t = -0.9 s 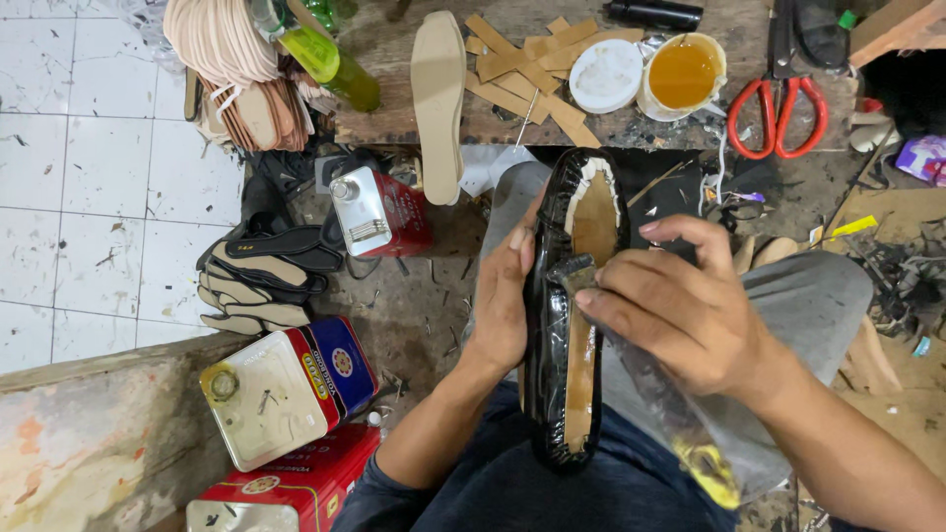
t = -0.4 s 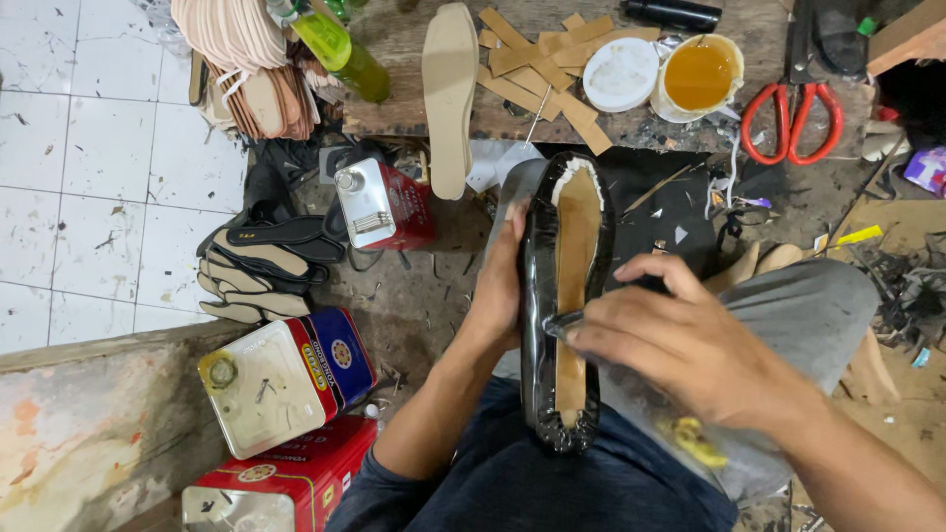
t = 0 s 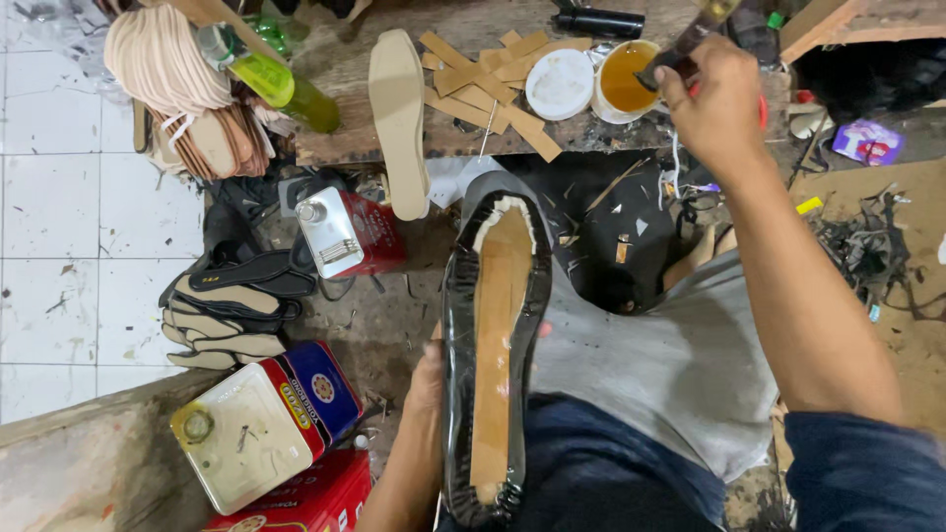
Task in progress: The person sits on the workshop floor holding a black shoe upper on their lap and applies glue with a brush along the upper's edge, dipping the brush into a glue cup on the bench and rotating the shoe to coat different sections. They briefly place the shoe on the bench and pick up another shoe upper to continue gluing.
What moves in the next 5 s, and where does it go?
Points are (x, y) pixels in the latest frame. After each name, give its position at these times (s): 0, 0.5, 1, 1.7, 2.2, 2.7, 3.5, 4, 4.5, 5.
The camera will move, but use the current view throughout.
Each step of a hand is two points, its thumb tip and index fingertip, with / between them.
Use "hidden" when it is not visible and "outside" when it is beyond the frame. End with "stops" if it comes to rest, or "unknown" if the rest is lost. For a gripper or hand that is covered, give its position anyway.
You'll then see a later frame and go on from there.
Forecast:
glossy black shoe upper: (494, 347) (498, 279) (534, 248) (554, 247) (538, 233) (545, 234) (534, 219) (540, 228) (534, 245) (507, 274)
glue brush with dark and yellow handle: (698, 30) (648, 54) (736, 99) (717, 266) (666, 329) (699, 301) (676, 405) (692, 413) (677, 472) (691, 61)
left hand: (428, 344)/(511, 277) (436, 290)/(517, 266) (482, 283)/(519, 229) (522, 296)/(525, 218) (498, 286)/(503, 214) (505, 283)/(510, 213) (493, 270)/(500, 207) (498, 272)/(502, 208) (493, 288)/(496, 221) (395, 323)/(458, 271)
right hand: (666, 75)/(677, 64) (642, 87)/(672, 93) (658, 155)/(656, 138) (609, 255)/(617, 222) (593, 306)/(589, 272) (604, 281)/(602, 251) (599, 360)/(586, 336) (600, 370)/(588, 346) (615, 420)/(587, 394) (672, 97)/(679, 87)

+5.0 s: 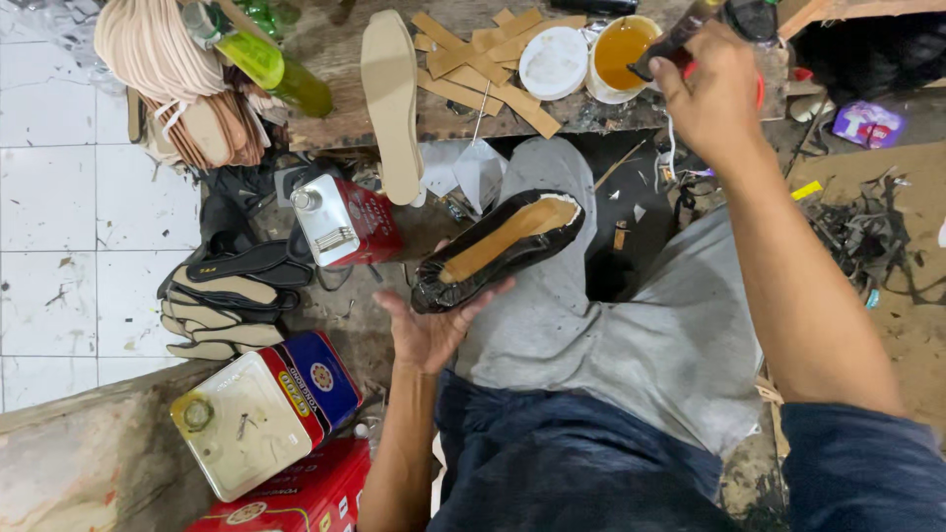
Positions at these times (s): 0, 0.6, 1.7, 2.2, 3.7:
glossy black shoe upper: (498, 250) (507, 239) (584, 208) (574, 202) (590, 255)
glue brush with dark and yellow handle: (683, 33) (680, 28) (805, 230) (774, 248) (775, 302)
left hand: (386, 299)/(449, 248) (497, 289)/(468, 244) (563, 267)/(547, 234) (559, 262)/(543, 226) (563, 285)/(562, 226)
right hand: (664, 70)/(671, 59) (661, 79)/(684, 69) (670, 262)/(673, 231) (654, 271)/(663, 240) (673, 290)/(658, 264)

